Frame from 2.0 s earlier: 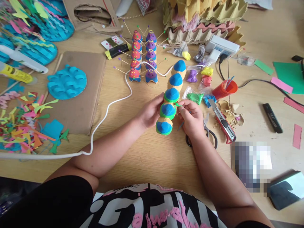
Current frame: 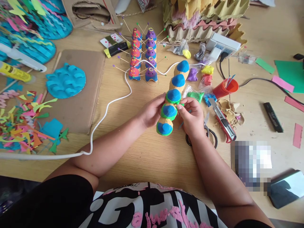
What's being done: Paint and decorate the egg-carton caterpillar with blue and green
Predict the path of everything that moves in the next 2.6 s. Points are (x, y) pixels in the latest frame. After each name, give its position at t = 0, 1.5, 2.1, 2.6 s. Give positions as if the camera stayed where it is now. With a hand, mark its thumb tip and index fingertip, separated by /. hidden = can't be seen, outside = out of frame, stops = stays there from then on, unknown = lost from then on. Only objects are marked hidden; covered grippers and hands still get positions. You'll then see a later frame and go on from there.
right hand: (177, 104)/(180, 104) (175, 103)/(180, 103) (178, 102)/(183, 104) (187, 100)/(188, 103)

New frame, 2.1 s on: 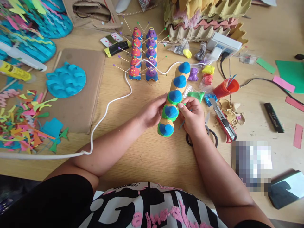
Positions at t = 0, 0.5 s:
left hand: (170, 90)/(177, 98) (170, 88)/(170, 96)
right hand: (179, 102)/(183, 104) (187, 100)/(189, 103)

